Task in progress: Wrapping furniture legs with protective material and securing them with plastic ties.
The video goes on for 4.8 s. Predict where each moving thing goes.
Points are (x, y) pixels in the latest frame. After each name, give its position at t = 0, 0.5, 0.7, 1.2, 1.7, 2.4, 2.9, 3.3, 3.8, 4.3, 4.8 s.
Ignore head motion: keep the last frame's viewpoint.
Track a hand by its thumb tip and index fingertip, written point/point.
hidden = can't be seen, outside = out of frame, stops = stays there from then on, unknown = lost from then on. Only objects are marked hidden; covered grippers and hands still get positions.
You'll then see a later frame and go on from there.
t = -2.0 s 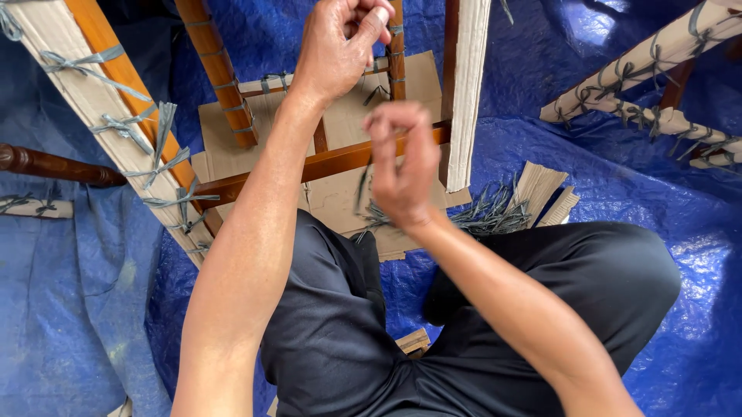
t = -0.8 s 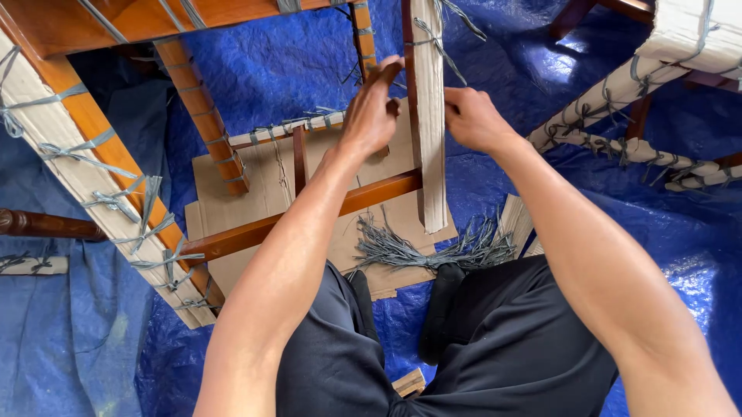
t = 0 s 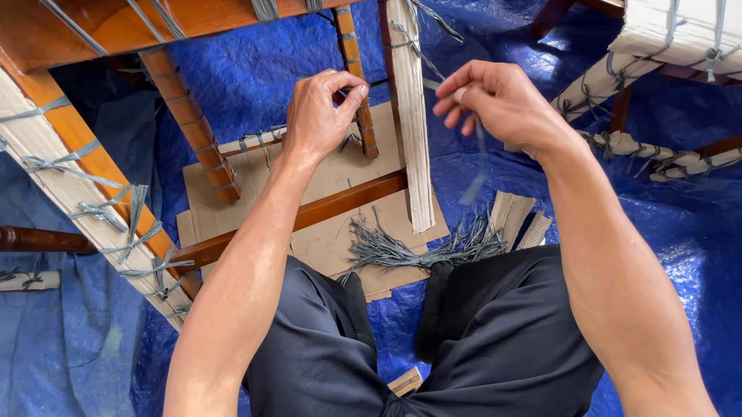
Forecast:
gray plastic tie strip: (430, 85) (421, 91) (421, 82) (407, 94) (408, 98) (417, 80) (422, 88) (415, 81) (409, 81) (416, 66) (408, 84)
left hand: (366, 89)/(363, 88) (379, 98)/(378, 96) (383, 99)/(380, 98) (424, 109)/(415, 104) (404, 68)/(412, 55) (412, 68)/(417, 89) (373, 54)/(390, 78) (360, 47)/(365, 77) (362, 52)/(366, 80) (421, 66)/(412, 77) (400, 70)/(402, 63)
right hand: (461, 93)/(447, 92) (438, 90)/(426, 83) (435, 80)/(428, 79) (420, 91)/(413, 76) (417, 91)/(409, 91) (420, 81)/(431, 78) (450, 84)/(451, 89) (427, 87)/(434, 106) (425, 73)/(427, 82) (414, 75)/(415, 75) (416, 73)/(414, 81)

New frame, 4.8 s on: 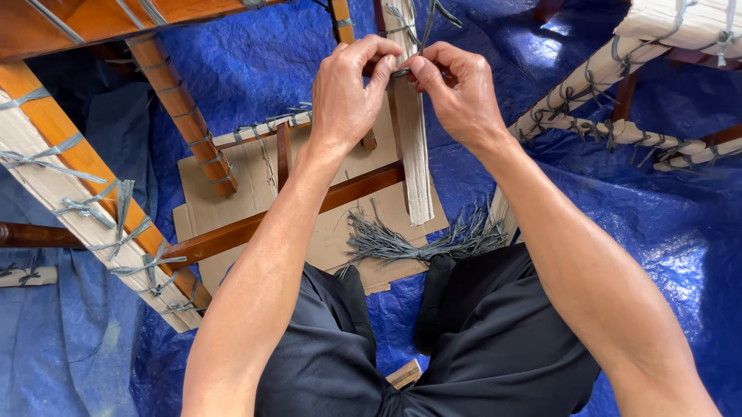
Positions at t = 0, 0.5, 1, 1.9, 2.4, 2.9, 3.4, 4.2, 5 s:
gray plastic tie strip: (403, 72) (414, 72) (415, 63) (406, 67) (419, 60) stops
left hand: (395, 57)/(397, 48) (408, 71)/(404, 64) (411, 49)/(408, 59) (380, 48)/(377, 59) (368, 45)/(345, 69) (329, 55)/(324, 75) (325, 47)/(321, 67) (310, 54)/(306, 65) (311, 47)/(306, 70)
right hand: (412, 60)/(410, 68) (418, 68)/(420, 58) (414, 64)/(421, 60) (428, 61)/(437, 67) (449, 127)/(461, 132) (395, 219)/(396, 215) (370, 219)/(369, 205) (374, 210)/(375, 197) (345, 223)/(344, 199)

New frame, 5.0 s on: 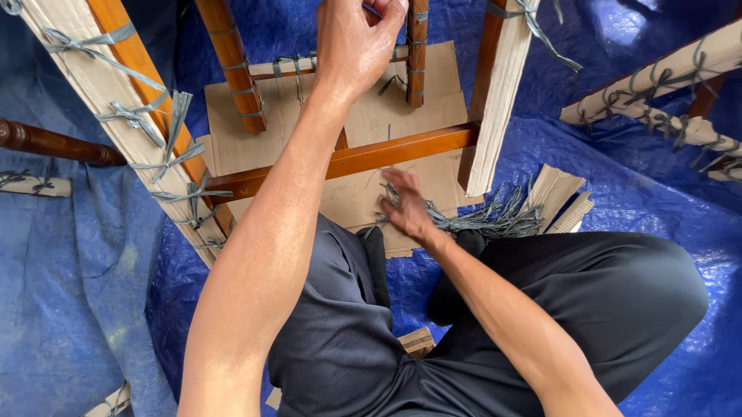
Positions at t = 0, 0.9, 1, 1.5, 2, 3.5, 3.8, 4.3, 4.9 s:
gray plastic tie strip: (391, 195) (506, 54) (539, 184) (512, 87) (528, 89) (516, 80) (522, 74) (531, 69) (525, 78)
left hand: outside/(390, 22) (534, 47)/(546, 48) (517, 18)/(528, 28) (464, 96)/(488, 65) (462, 60)/(464, 65) (519, 51)/(521, 58) (516, 62)/(491, 85) (516, 53)/(510, 74) (512, 44)/(493, 67)
right hand: (382, 199)/(385, 173) (538, 89)/(516, 91) (624, 45)/(581, 81) (515, 95)/(510, 95) (552, 103)/(540, 115) (529, 86)/(522, 86) (537, 83)/(539, 66) (560, 70)/(566, 67) (560, 79)/(564, 86)

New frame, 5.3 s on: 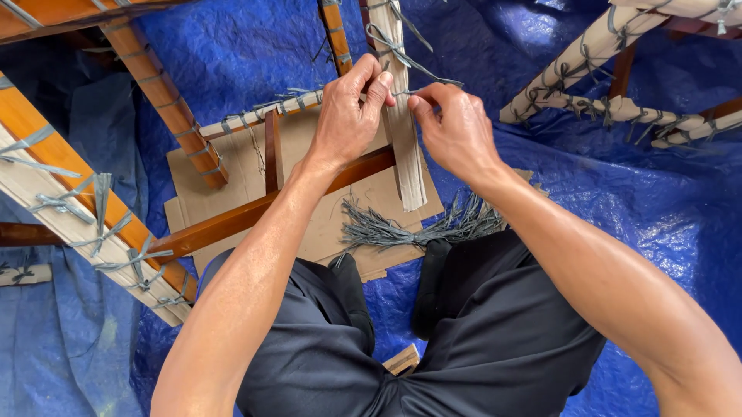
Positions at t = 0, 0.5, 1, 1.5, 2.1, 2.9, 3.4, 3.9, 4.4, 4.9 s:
left hand: (391, 72)/(379, 93) (389, 76)/(379, 94) (403, 82)/(391, 97) (412, 82)/(406, 81) (390, 115)/(379, 120) (400, 105)/(398, 91) (400, 97)/(389, 91) stops
right hand: (409, 104)/(420, 107) (413, 91)/(417, 93) (413, 86)/(414, 86) (404, 95)/(403, 86) (408, 84)/(407, 92) (407, 95)/(411, 95) (403, 96)/(409, 82) (408, 93)/(412, 90) (408, 96)/(413, 92) (402, 92)/(411, 84)

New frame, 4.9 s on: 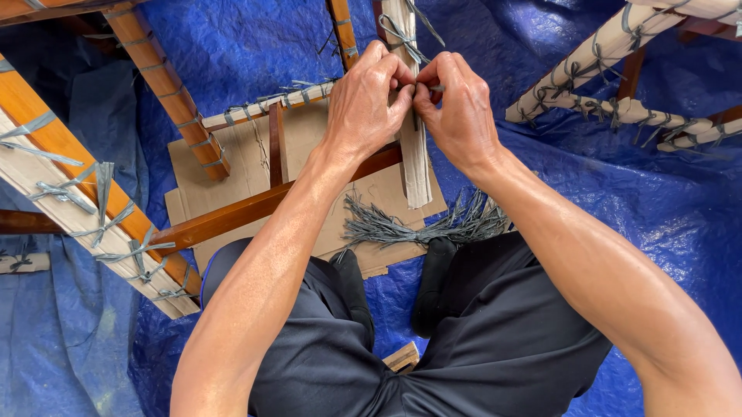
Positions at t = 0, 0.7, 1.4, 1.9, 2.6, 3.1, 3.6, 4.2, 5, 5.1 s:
gray plastic tie strip: hidden hidden hidden hidden hidden hidden hidden (341, 219) (284, 247) (275, 237)
left hand: (412, 90)/(406, 83) (417, 87)/(409, 87) (414, 80)/(411, 75) (404, 79)/(395, 77) (379, 69)/(376, 63) (350, 61)/(338, 82) (309, 72)/(303, 99) (311, 69)/(305, 96) unknown
right hand: (416, 85)/(425, 78) (425, 74)/(431, 74) (419, 75)/(427, 73) (430, 72)/(431, 68) (464, 104)/(474, 106) (379, 232)/(380, 231) (363, 219)/(361, 218) (334, 238)/(332, 233) (277, 247)/(273, 241) (281, 213)/(281, 213)

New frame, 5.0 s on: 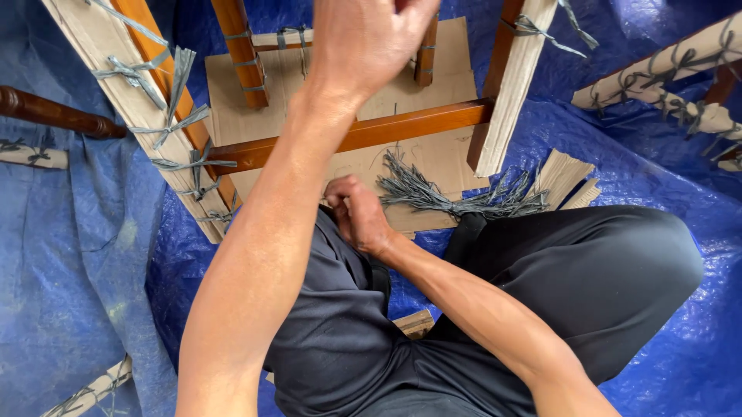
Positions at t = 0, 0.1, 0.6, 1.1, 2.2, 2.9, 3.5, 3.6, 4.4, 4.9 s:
gray plastic tie strip: (345, 199) (357, 187) (493, 108) (640, 129) (549, 72) (555, 78) (545, 71) (544, 69) (552, 92) (531, 96)
right hand: (337, 198)/(336, 191) (367, 163)/(370, 163) (559, 42)/(532, 23) (653, 41)/(630, 48) (579, 88)/(575, 92) (554, 84)/(567, 73) (565, 61)/(576, 38) (557, 72)/(561, 52) (530, 88)/(527, 74) (544, 82)/(537, 81)

